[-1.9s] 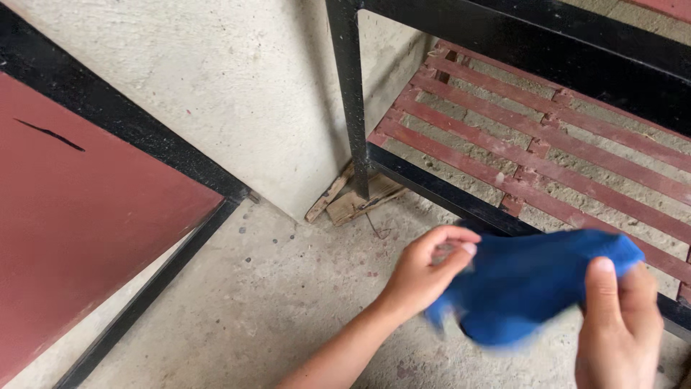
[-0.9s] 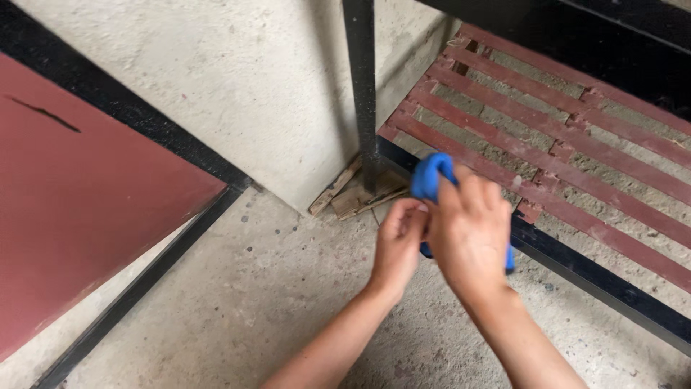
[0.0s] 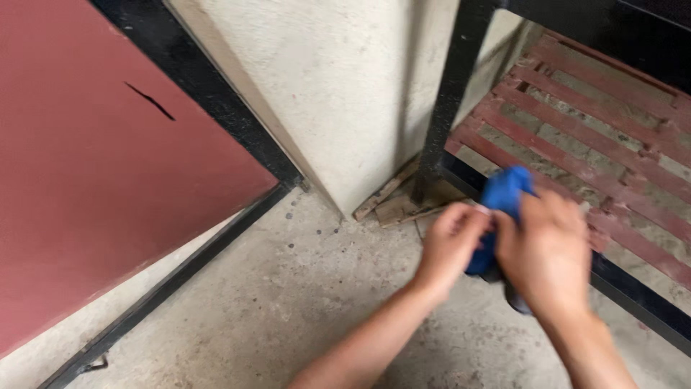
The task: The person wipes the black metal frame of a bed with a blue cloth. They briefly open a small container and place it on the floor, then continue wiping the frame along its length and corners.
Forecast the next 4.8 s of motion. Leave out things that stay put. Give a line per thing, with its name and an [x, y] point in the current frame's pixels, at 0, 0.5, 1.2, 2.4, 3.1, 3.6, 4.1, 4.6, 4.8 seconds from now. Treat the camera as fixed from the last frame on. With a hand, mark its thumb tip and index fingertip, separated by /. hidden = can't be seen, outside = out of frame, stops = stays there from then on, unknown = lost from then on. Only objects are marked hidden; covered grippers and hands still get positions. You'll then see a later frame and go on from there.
blue cloth: [499, 205] [485, 208] [474, 199] [466, 227] [513, 249] [570, 288] [548, 273] [475, 124] outside
left hand: [483, 211]/[488, 219] [483, 199]/[488, 208] [467, 202]/[470, 203] [456, 203]/[461, 204] [505, 243]/[507, 244] [559, 278]/[555, 279] [543, 266]/[540, 266] [436, 173]/[430, 169] [422, 107]/[414, 83]
right hand: [502, 215]/[522, 208] [496, 180]/[496, 161] [471, 190]/[470, 158] [465, 187]/[460, 162] [521, 232]/[520, 201] [586, 281]/[590, 249] [564, 264]/[561, 244] [458, 173]/[445, 146] [432, 77]/[418, 16]

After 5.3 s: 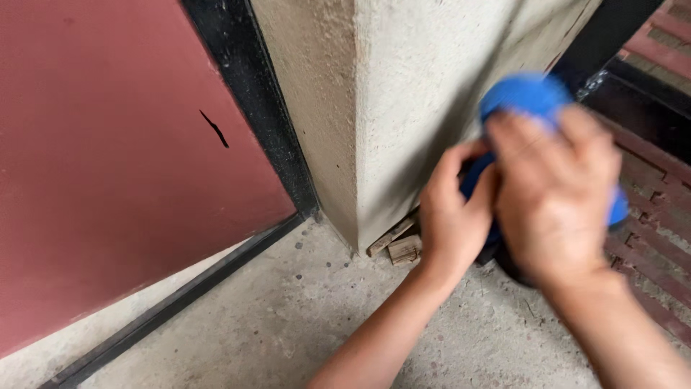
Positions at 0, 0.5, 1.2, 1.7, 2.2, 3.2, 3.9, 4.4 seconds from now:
blue cloth: [516, 113] [490, 159] [513, 208] [514, 198] [456, 230] [459, 239] [516, 166] [550, 127]
left hand: [492, 167]/[482, 148] [483, 183]/[474, 173] [459, 205]/[453, 193] [463, 199]/[457, 184] [434, 228]/[430, 220] [432, 231]/[424, 221] [477, 182]/[469, 172] [508, 161]/[502, 147]
right hand: [511, 156]/[499, 132] [497, 192]/[480, 164] [468, 233]/[461, 197] [473, 240]/[481, 198] [437, 267]/[444, 232] [428, 272]/[438, 237] [494, 223]/[505, 177] [537, 203]/[554, 153]

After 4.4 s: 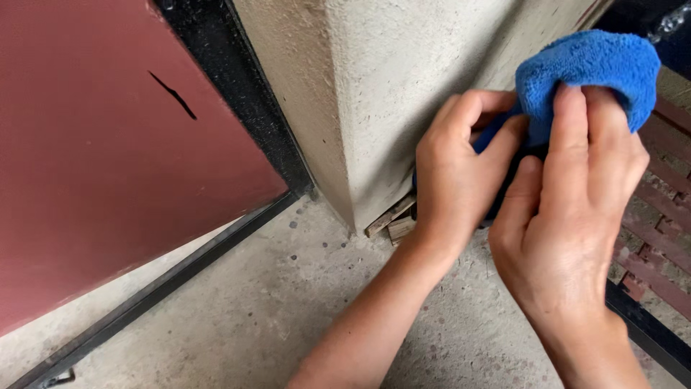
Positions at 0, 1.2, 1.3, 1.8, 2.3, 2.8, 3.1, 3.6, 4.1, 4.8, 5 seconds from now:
blue cloth: [561, 86] [496, 192] [497, 177] [457, 211] [514, 250] [492, 256] [542, 297] [488, 250] [544, 293] [561, 317] [553, 307]
left hand: [514, 129]/[507, 114] [458, 184]/[454, 174] [459, 182]/[457, 169] [443, 204]/[436, 204] [518, 239]/[521, 244] [486, 221]/[497, 232] [534, 270]/[535, 287] [465, 226]/[485, 234] [525, 266]/[529, 282] [550, 275]/[549, 287] [546, 272]/[546, 287]
right hand: [545, 170]/[566, 112] [461, 218]/[470, 177] [473, 217]/[484, 175] [443, 250]/[454, 207] [526, 235]/[543, 206] [502, 210]/[491, 183] [557, 269]/[539, 230] [492, 231]/[498, 196] [559, 282]/[573, 254] [571, 291]/[586, 265] [566, 282]/[579, 256]

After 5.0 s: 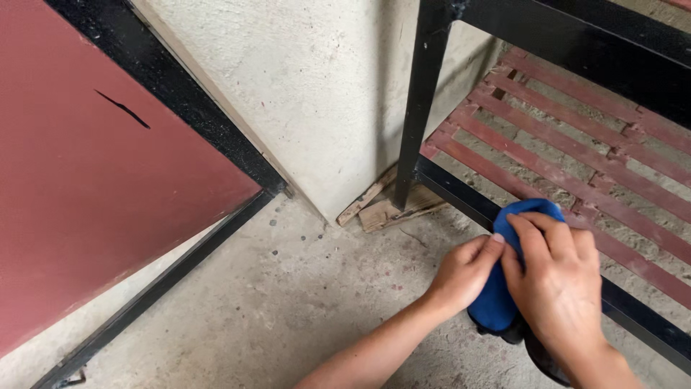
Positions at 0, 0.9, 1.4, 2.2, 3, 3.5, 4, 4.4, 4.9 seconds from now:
blue cloth: [502, 270] [514, 284] [478, 253] [496, 269] [583, 321] outside outside outside outside
left hand: [497, 237]/[504, 252] [509, 249]/[512, 265] [466, 221]/[479, 236] [487, 240]/[491, 252] [570, 315]/[559, 311] [632, 339]/[645, 326] [642, 353]/[639, 303] [658, 353]/[653, 309] outside
right hand: [506, 243]/[512, 216] [520, 260]/[530, 228] [482, 230]/[482, 199] [506, 252]/[505, 222] [590, 318]/[593, 283] outside outside outside outside

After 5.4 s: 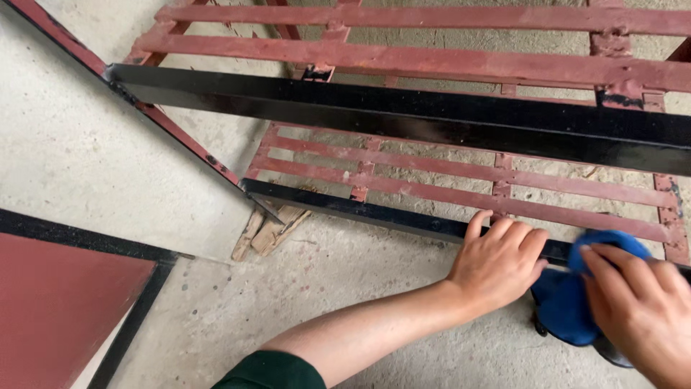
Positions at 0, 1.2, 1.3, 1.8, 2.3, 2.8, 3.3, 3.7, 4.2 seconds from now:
blue cloth: [570, 290] [616, 307] [617, 306] [602, 324] outside outside outside [604, 285] [549, 257]
left hand: [543, 269]/[539, 238] [549, 266]/[532, 239] [550, 266]/[533, 239] [562, 275]/[564, 238] outside outside outside [594, 281]/[588, 229] [567, 304]/[539, 256]
right hand: [585, 275]/[583, 249] [640, 291]/[645, 260] [633, 291]/[635, 260] [645, 354]/[613, 299] outside outside outside [620, 266]/[634, 239] [547, 215]/[551, 196]

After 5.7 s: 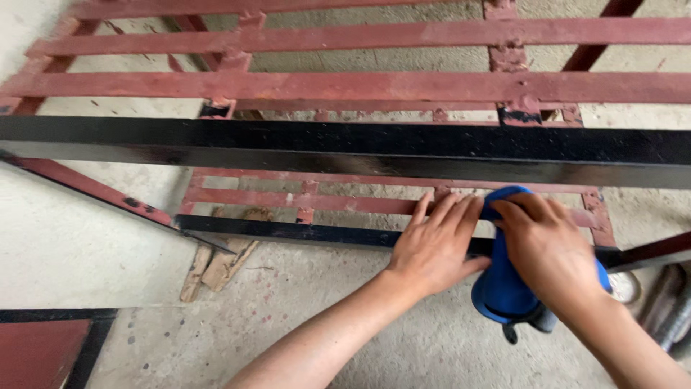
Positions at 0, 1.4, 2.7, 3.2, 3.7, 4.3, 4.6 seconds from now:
blue cloth: [505, 270] [527, 267] [537, 274] [516, 277] [515, 273] [514, 271] [530, 264]
left hand: [489, 267]/[476, 196] [490, 262]/[469, 183] [495, 271]/[457, 181] [492, 265]/[456, 180] [494, 269]/[457, 183] [489, 266]/[456, 182] [489, 268]/[452, 179]
right hand: [506, 226]/[501, 204] [547, 222]/[539, 198] [552, 193]/[558, 196] [500, 199]/[503, 195] [490, 203]/[487, 196] [486, 198]/[488, 192] [534, 192]/[546, 191]

